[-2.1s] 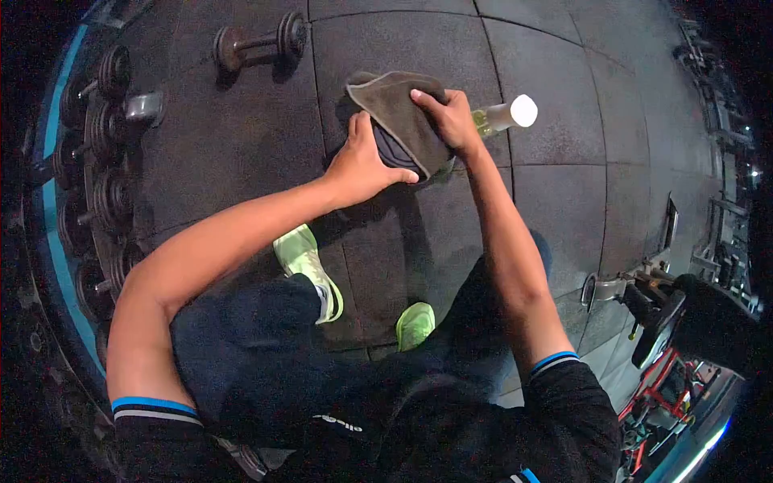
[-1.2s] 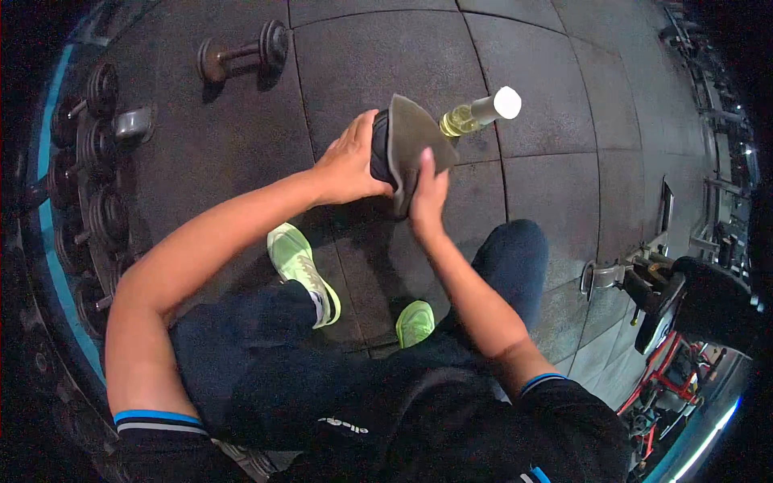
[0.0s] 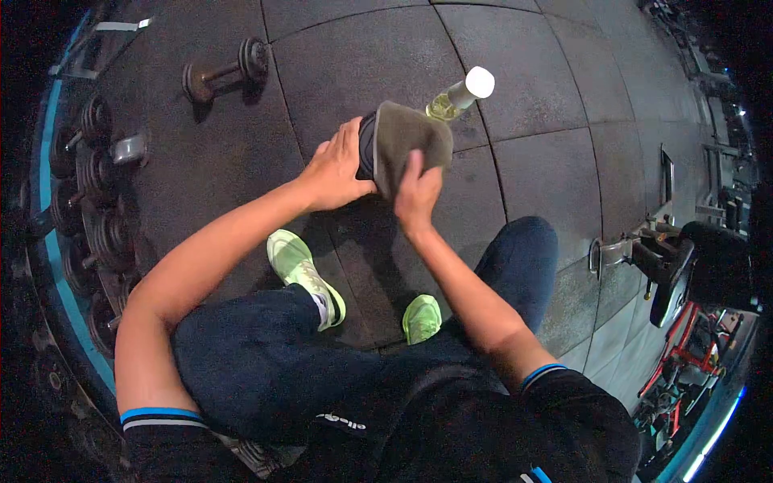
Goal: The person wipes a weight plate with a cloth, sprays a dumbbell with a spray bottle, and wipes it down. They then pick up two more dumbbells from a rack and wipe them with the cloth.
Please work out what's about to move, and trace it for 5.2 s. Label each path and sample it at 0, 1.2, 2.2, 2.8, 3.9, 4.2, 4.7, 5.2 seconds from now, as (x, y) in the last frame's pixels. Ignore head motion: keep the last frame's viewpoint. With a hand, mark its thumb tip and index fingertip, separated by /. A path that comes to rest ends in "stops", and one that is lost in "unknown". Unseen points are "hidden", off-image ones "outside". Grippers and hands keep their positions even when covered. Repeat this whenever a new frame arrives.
black round-headed dumbbell: (374, 151) (379, 138) (394, 154) (393, 149) (375, 152) (381, 142) (380, 143) (341, 163)
olive-gray cloth: (411, 142) (409, 146) (408, 121) (406, 115) (406, 152) (401, 143) (407, 150) (352, 160)
left hand: (374, 183)/(356, 117) (365, 180)/(361, 114) (381, 188)/(356, 114) (381, 186)/(355, 114) (379, 189)/(359, 122) (379, 181)/(355, 110) (374, 183)/(353, 112) (315, 189)/(327, 99)
right hand: (407, 151)/(420, 143) (397, 213)/(402, 205) (415, 106)/(401, 115) (411, 104)/(398, 112) (394, 206)/(396, 179) (405, 130)/(403, 125) (410, 143)/(409, 143) (379, 135)/(383, 149)

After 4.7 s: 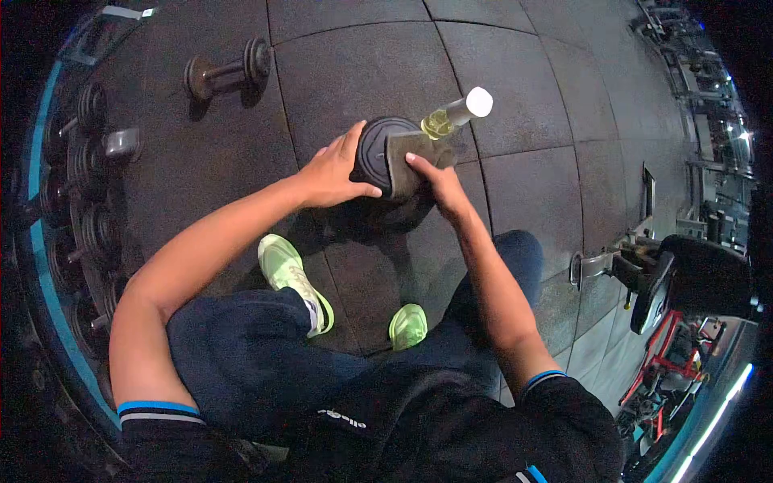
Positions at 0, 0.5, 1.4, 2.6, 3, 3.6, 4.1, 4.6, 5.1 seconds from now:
black round-headed dumbbell: (385, 155) (348, 171) (290, 154) (284, 133) (281, 143) stops
olive-gray cloth: (413, 163) (363, 169) (404, 174) (371, 182) (371, 182) (371, 182) (371, 182) (400, 177) (354, 175)
white-capped spray bottle with yellow liquid: (457, 114) (457, 114) (457, 114) (375, 198) (323, 199) (354, 205) (434, 117) (438, 106) (438, 106)
left hand: (376, 192)/(358, 122) (317, 195)/(336, 107) (256, 180)/(251, 126) (254, 134)/(240, 115) (243, 164)/(237, 156) (249, 200)/(244, 191) (248, 189)/(240, 178) (261, 149)/(243, 119) (261, 153)/(240, 127)
right hand: (412, 156)/(409, 155) (384, 147)/(385, 160) (422, 167)/(431, 175) (355, 179)/(369, 162) (301, 179)/(317, 165) (334, 184)/(351, 164) (426, 101)/(459, 83) (409, 181)/(431, 167) (360, 163)/(375, 159)

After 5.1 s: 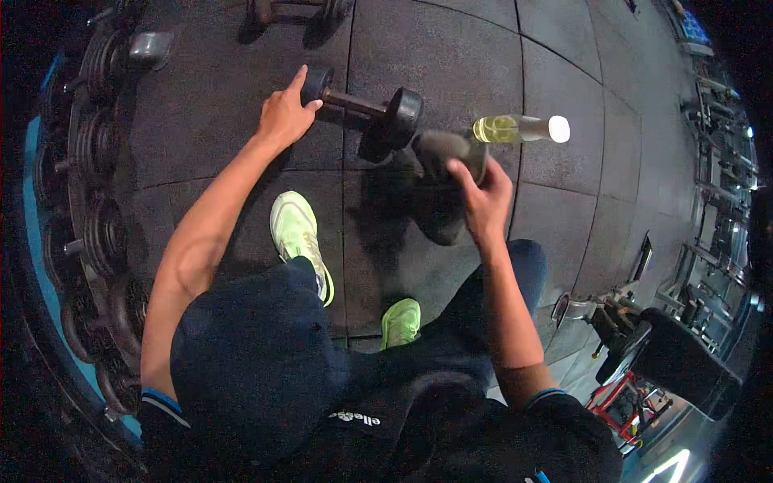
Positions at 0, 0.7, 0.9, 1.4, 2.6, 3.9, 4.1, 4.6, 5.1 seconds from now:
black round-headed dumbbell: (356, 105) (320, 85) (319, 88) (318, 83) (349, 93) (326, 97) (349, 100) (354, 99) (384, 117)
olive-gray cloth: (444, 175) (383, 121) (367, 129) (359, 120) (391, 110) (364, 109) (329, 144) (302, 72) (295, 98)
left hand: (319, 103)/(303, 66) (319, 97)/(307, 61) (317, 99)/(304, 61) (320, 95)/(308, 58) (323, 86)/(311, 52) (316, 107)/(305, 67) (316, 101)/(305, 60) (297, 104)/(292, 94) (284, 123)/(284, 107)
right hand: (447, 161)/(457, 161) (343, 106)/(348, 94) (342, 106)/(346, 97) (373, 106)/(380, 90) (435, 83)/(433, 53) (371, 109)/(385, 104) (351, 129)/(363, 140) (312, 36)/(326, 45) (323, 112)/(323, 101)

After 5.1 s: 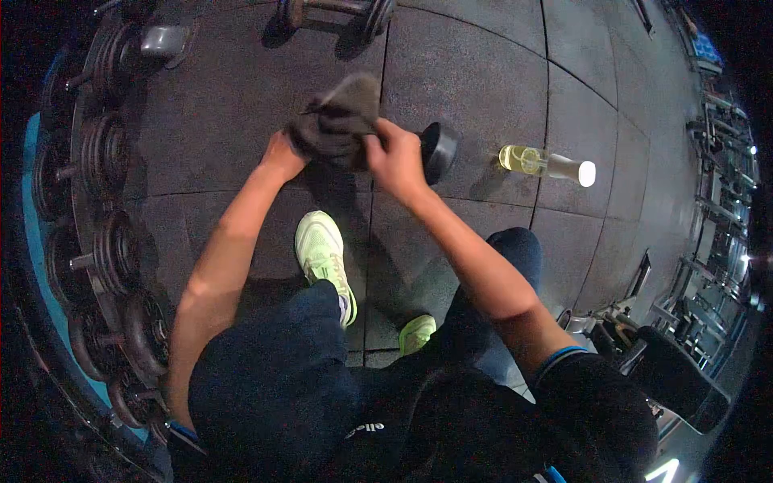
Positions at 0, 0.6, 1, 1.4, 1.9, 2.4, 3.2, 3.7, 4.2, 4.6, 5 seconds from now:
black round-headed dumbbell: (425, 147) (374, 131) (382, 125) (387, 126) (377, 122) (392, 136) (380, 136) (379, 142) (398, 152) (396, 146) (385, 135)
olive-gray cloth: (338, 123) (404, 140) (427, 139) (401, 152) (392, 141) (399, 159) (408, 144) (364, 86) (344, 151) (336, 155) (429, 120)
left hand: (317, 141)/(317, 124) (361, 118)/(338, 87) (373, 93)/(353, 72) (372, 92)/(353, 72) (371, 92)/(352, 71) (369, 98)/(350, 74) (362, 114)/(346, 85) (344, 126)/(332, 96) (340, 116)/(337, 93) (344, 109)/(339, 85) (350, 97)/(345, 75)
right hand: (368, 141)/(367, 129) (410, 152)/(421, 143) (419, 174)/(425, 163) (414, 144)/(422, 138) (416, 123)/(427, 121) (424, 197)/(415, 184) (427, 109)/(433, 101) (378, 91)/(380, 89) (347, 181)/(351, 156) (349, 166)/(347, 150) (444, 148)/(478, 110)

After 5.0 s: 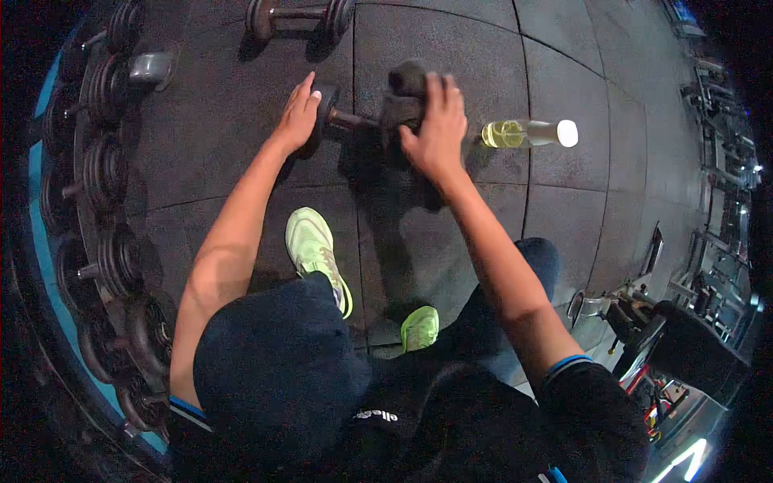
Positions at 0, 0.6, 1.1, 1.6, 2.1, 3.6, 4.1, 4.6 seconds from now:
black round-headed dumbbell: (350, 121) (350, 117) (365, 124) (361, 132) (362, 122) hidden hidden hidden
olive-gray cloth: (406, 109) (392, 136) (502, 172) (451, 137) (463, 159) stops
left hand: (316, 92)/(311, 74) (320, 84)/(315, 69) (322, 86)/(312, 70) (278, 112)/(275, 99) (409, 428)/(383, 382) outside outside outside
right hand: (409, 125)/(435, 82) (413, 143)/(417, 102) (528, 172)/(524, 162) (438, 140)/(464, 107) (346, 124)/(358, 113) outside unknown

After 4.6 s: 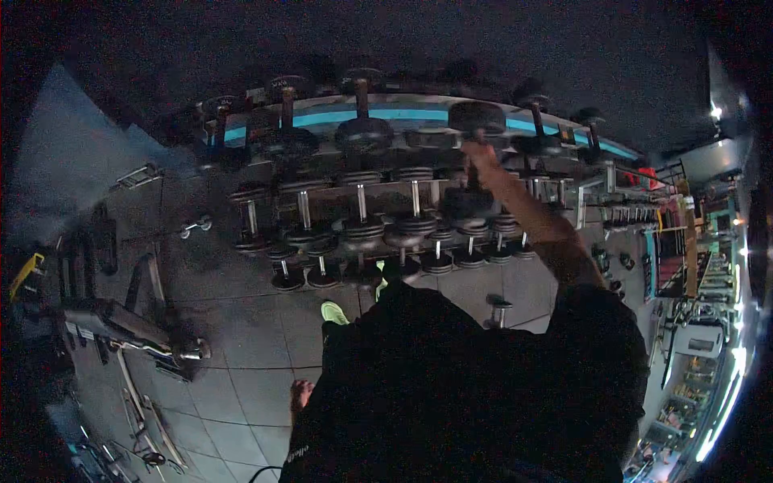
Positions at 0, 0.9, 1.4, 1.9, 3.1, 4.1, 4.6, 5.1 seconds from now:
black round-headed dumbbell: (473, 163) (429, 114) (433, 111) (433, 111) (433, 111) hidden hidden hidden
left hand: (308, 380)/(306, 380) (324, 357)/(322, 356) (265, 301)/(266, 299) (346, 290)/(351, 288) (648, 473)/(650, 469) (654, 302)/(650, 301) (633, 258)/(630, 255) (650, 234)/(647, 233)
right hand: (474, 143)/(471, 152) (412, 97)/(416, 99) (447, 272)/(451, 270) (359, 433)/(357, 432) (518, 378)/(517, 379) (569, 366)/(565, 369) (637, 322)/(633, 323) (627, 298)/(623, 299)

